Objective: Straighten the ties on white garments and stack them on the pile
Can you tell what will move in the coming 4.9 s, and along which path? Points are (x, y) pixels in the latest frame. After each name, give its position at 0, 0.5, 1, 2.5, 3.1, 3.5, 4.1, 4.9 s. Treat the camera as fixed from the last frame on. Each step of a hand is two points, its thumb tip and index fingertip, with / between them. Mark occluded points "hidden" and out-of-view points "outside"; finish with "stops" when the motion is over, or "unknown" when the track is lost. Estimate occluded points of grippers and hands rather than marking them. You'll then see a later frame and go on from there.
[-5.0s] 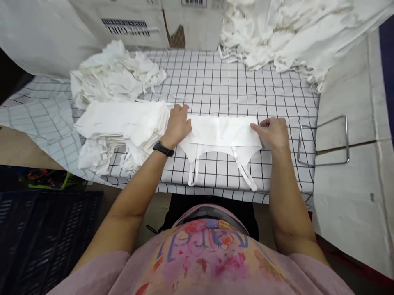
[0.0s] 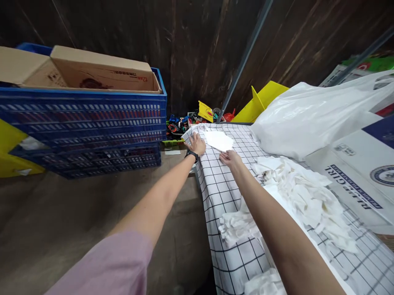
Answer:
white strappy camisole top: (217, 140) (218, 142) (228, 144) (223, 142) stops
left hand: (203, 140)/(199, 134) (203, 140)/(198, 134) (230, 147)/(229, 142) outside unknown
right hand: (223, 145)/(224, 147) (257, 180)/(253, 176) unknown

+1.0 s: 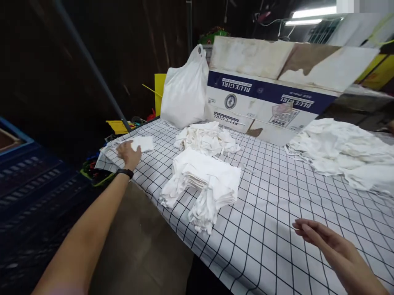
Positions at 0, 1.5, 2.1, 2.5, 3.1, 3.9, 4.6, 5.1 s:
white strappy camisole top: hidden (259, 121) (374, 200) (326, 272) outside outside outside outside
left hand: (141, 146)/(139, 142) (252, 127)/(250, 124) (345, 181)/(317, 177) (311, 237)/(299, 232) (360, 271)/(339, 261) outside outside outside
right hand: (300, 223)/(293, 221) (267, 113)/(271, 111) outside (382, 267)/(373, 256) (371, 262)/(358, 261) outside outside outside

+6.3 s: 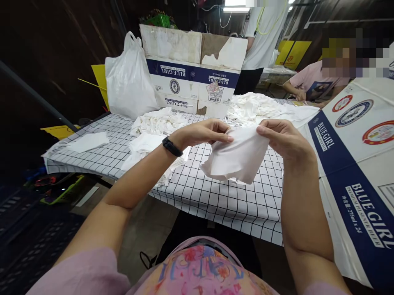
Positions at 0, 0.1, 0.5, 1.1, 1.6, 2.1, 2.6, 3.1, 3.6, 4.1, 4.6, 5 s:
white strappy camisole top: (239, 156) (241, 150) (243, 142) (229, 129) (221, 120) (229, 115) (225, 117) (243, 186) (227, 169) (227, 165) stops
left hand: (237, 144)/(225, 146) (228, 142)/(220, 145) (209, 141)/(205, 144) (192, 109)/(187, 107) (184, 91)/(182, 89) (178, 77)/(172, 78) (174, 66)/(160, 62) (187, 143)/(183, 133) (201, 152)/(203, 149) (207, 158)/(208, 154) (199, 162)/(202, 158) (203, 167)/(206, 163)
right hand: (257, 128)/(261, 137) (263, 123)/(268, 129) (276, 105)/(280, 108) (266, 126)/(276, 126) (265, 116)/(271, 118) (279, 95)/(286, 96) (278, 128)/(290, 130) (297, 171)/(308, 154) (257, 163)/(257, 157) (252, 163)/(254, 157) (250, 173)/(249, 167) (257, 187)/(254, 182)

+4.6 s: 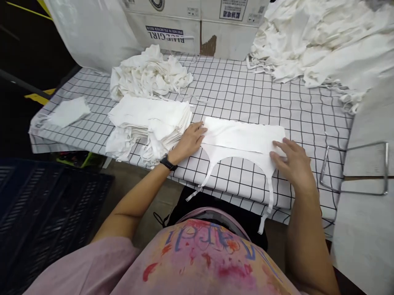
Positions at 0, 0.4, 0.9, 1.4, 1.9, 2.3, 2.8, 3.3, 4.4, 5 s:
left hand: (202, 136)/(206, 129) (208, 144)/(212, 136) (250, 183)/(273, 184) (249, 186)/(275, 188) (249, 184)/(276, 183) (249, 184)/(276, 184) (255, 185)/(277, 183) (253, 149)/(252, 153) (260, 146)/(253, 152) (259, 145)/(252, 153)
right hand: (273, 151)/(273, 142) (284, 178)/(280, 169) (284, 210)/(279, 213) (273, 226)/(267, 219) (302, 271)/(290, 253) (329, 263)/(324, 254) (316, 217)/(314, 214) (274, 170)/(270, 172) (262, 148)/(263, 153) (262, 150)/(263, 154)

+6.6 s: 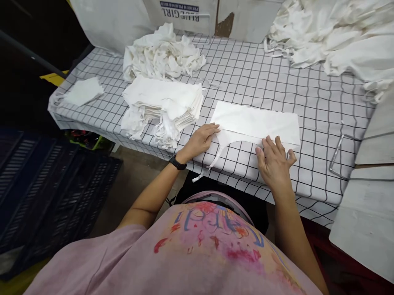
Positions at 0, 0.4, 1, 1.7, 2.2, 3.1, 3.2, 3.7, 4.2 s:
left hand: (213, 135)/(222, 133) (207, 162)/(209, 165) (217, 172)/(217, 173) (215, 182)/(211, 181) (192, 189)/(190, 187) (206, 183)/(205, 186) (203, 184)/(202, 186) (202, 181)/(199, 181) (200, 181)/(195, 186)
right hand: (257, 149)/(258, 138) (213, 178)/(211, 171) (225, 157)/(218, 146) (220, 157)/(217, 144) stops

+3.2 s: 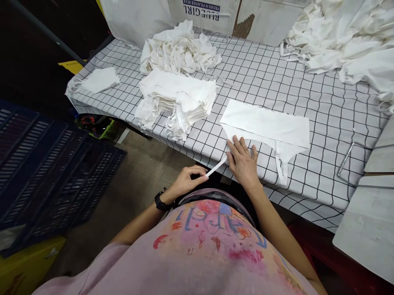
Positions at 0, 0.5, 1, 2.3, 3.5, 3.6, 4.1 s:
left hand: (210, 177)/(208, 180) (208, 175)/(205, 175) (207, 175)/(201, 179) (196, 169)/(198, 168) (211, 174)/(209, 167) (213, 164)/(211, 161) (225, 155)/(222, 152)

